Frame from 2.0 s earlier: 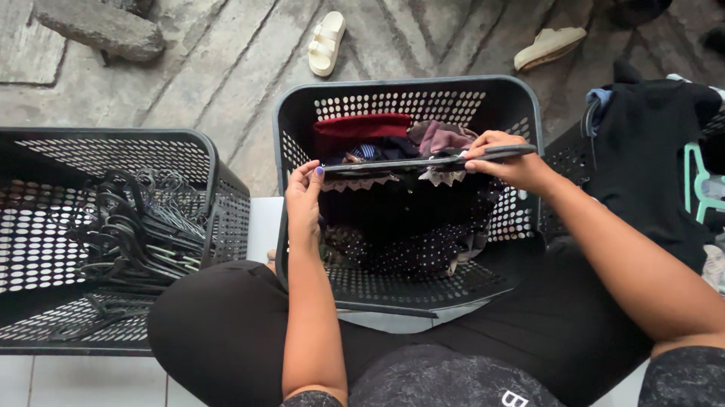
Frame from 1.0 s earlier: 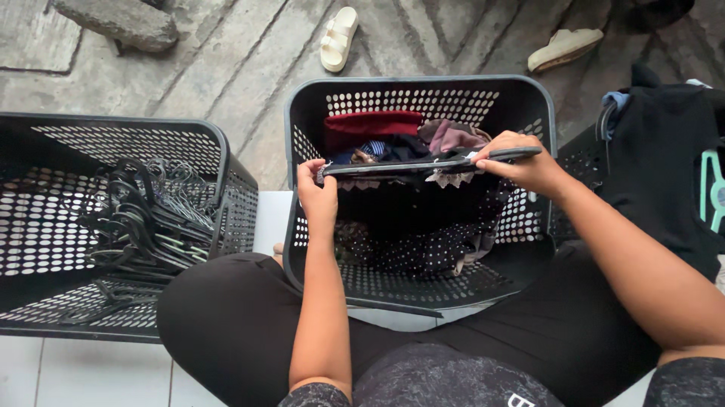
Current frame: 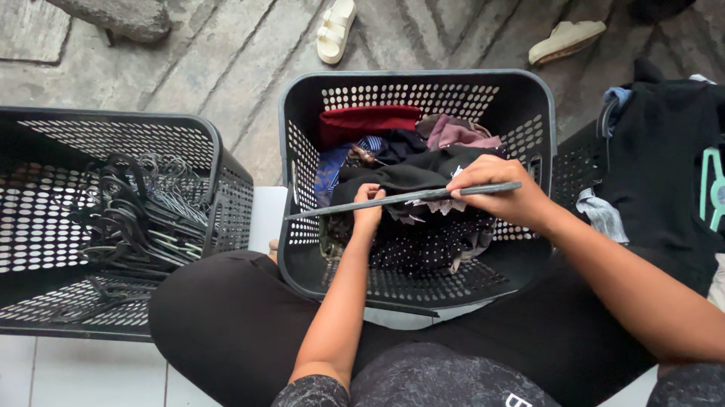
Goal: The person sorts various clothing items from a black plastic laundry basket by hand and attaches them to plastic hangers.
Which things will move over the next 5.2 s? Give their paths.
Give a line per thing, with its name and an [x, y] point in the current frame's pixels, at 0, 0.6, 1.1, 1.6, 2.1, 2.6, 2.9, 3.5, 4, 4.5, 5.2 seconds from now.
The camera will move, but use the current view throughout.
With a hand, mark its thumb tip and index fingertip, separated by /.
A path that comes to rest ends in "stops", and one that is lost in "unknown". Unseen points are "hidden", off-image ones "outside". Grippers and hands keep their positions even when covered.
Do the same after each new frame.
black cardigan with white lace collar: [410, 190] [420, 208] [414, 209] [413, 210] [414, 212] [419, 209] [420, 210] [411, 225] [396, 211] stops
black plastic hanger: [413, 197] [417, 166] [411, 165] [418, 157] [416, 154] [416, 146] [416, 143] [414, 168] [388, 157] [399, 170] [397, 175]
left hand: [385, 190]/[377, 186] [361, 165]/[365, 162] [337, 163]/[345, 156] [335, 163]/[356, 150] [355, 162]/[369, 162] [348, 159]/[366, 159] [350, 158]/[369, 159] [336, 173]/[340, 156] [235, 112]/[276, 131] [276, 139]/[291, 137] [276, 152]/[273, 137]
right hand: [458, 197]/[453, 188] [477, 172]/[473, 166] [469, 176]/[463, 169] [473, 169]/[465, 162] [459, 189]/[463, 184] [471, 167]/[472, 160] [477, 161]/[480, 153] [463, 181]/[457, 181] [452, 178]/[444, 171] [466, 180]/[458, 174] [465, 190]/[459, 184]

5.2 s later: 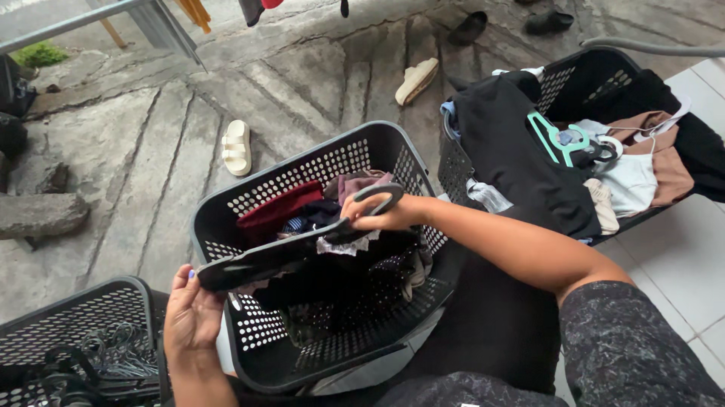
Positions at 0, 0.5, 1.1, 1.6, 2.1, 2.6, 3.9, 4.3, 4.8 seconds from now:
black cardigan with white lace collar: [323, 275] [321, 283] [324, 288] [329, 287] [332, 277] [363, 223] [654, 91] [691, 89] [564, 121]
black plastic hanger: [304, 243] [299, 253] [298, 264] [318, 253] [317, 232] [343, 148] hidden hidden [643, 46]
left hand: [196, 278]/[189, 266] [185, 285]/[179, 275] [191, 284]/[184, 280] [256, 273]/[246, 257] [256, 269]/[247, 261] [242, 201]/[216, 191] [320, 215]/[321, 212] [338, 239]/[339, 241] [327, 253]/[329, 254]
right hand: [356, 229]/[348, 227] [355, 242]/[336, 236] [349, 254]/[331, 256] [345, 250]/[330, 249] [352, 231]/[334, 212] [434, 152]/[435, 135] outside outside [660, 121]/[657, 109]

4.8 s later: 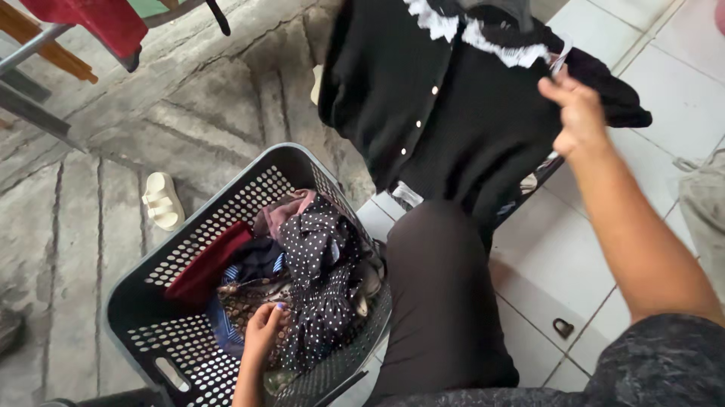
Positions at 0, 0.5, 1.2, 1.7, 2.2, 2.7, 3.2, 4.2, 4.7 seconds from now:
black cardigan with white lace collar: [453, 113] [437, 127] [407, 113] stops
black plastic hanger: [504, 14] [482, 92] hidden hidden hidden hidden hidden hidden hidden
left hand: [280, 306]/[284, 305] [282, 310]/[286, 312] [319, 303]/[310, 300] [209, 363]/[203, 350] outside outside outside outside outside
right hand: [546, 85]/[540, 73] [500, 130]/[510, 115] [303, 237]/[283, 227] [334, 245]/[312, 237] [306, 306]/[285, 299] outside outside outside outside

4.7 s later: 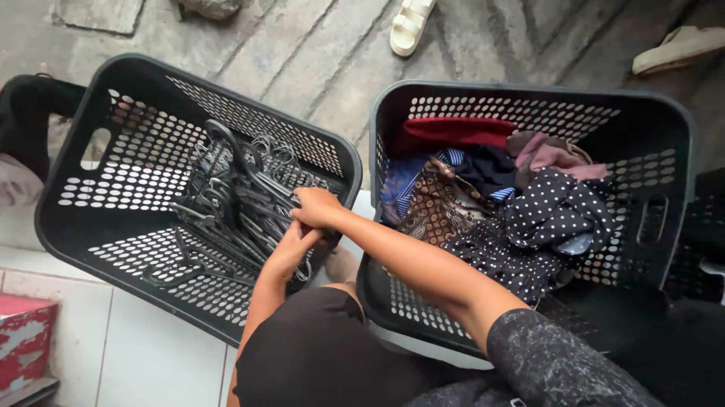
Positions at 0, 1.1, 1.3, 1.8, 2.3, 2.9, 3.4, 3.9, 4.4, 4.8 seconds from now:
black perforated basket of hangers: [198, 198] [198, 198] [198, 198] [213, 203] [204, 193] [199, 210] [234, 230] stops
black plastic hanger: [255, 190] [564, 206] [604, 218] [598, 206] [582, 201] [581, 200] [575, 191] [586, 188] [582, 203] [583, 203]
dark gray plastic hanger: hidden [656, 228] [710, 249] [691, 225] [653, 209] [659, 212] [647, 207] [657, 196] [660, 174] [667, 172]
black polka-dot garment: [538, 232] [538, 232] [538, 232] [538, 232] [538, 232] [538, 232] [538, 232] [533, 275] [592, 323] [596, 323]
left hand: [318, 227]/[318, 214] [397, 260]/[402, 228] [456, 286]/[453, 253] [373, 187]/[371, 144] [345, 158]/[328, 138] [341, 169]/[322, 136] [473, 280]/[466, 252] [463, 294]/[455, 282] [474, 249]/[478, 255] [482, 272]/[468, 268]
right hand: [293, 213]/[295, 192] [641, 276]/[618, 246] [688, 283]/[673, 262] [677, 261]/[675, 240] [666, 254]/[661, 237] [659, 254]/[650, 229] [652, 246]/[644, 221] [653, 233]/[655, 210] [682, 213]/[696, 203] [689, 213]/[707, 193]

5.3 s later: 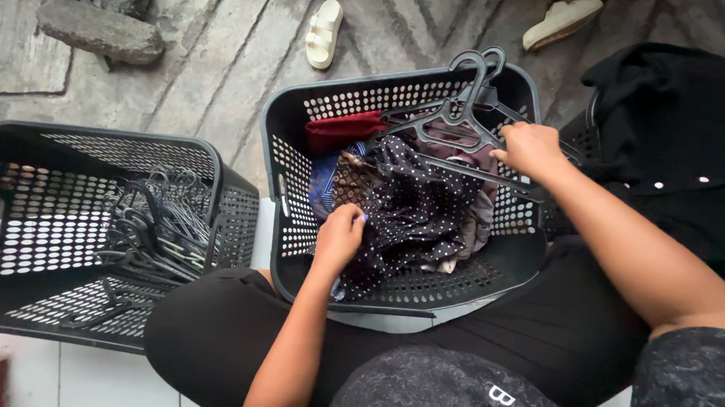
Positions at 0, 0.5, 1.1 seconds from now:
black plastic hanger: [459, 138] [445, 126] [455, 108]
left hand: [361, 217]/[359, 217] [375, 227]/[368, 226] [404, 190]/[393, 175]
right hand: [492, 158]/[508, 143] [486, 141]/[484, 130] [490, 121]/[481, 123]

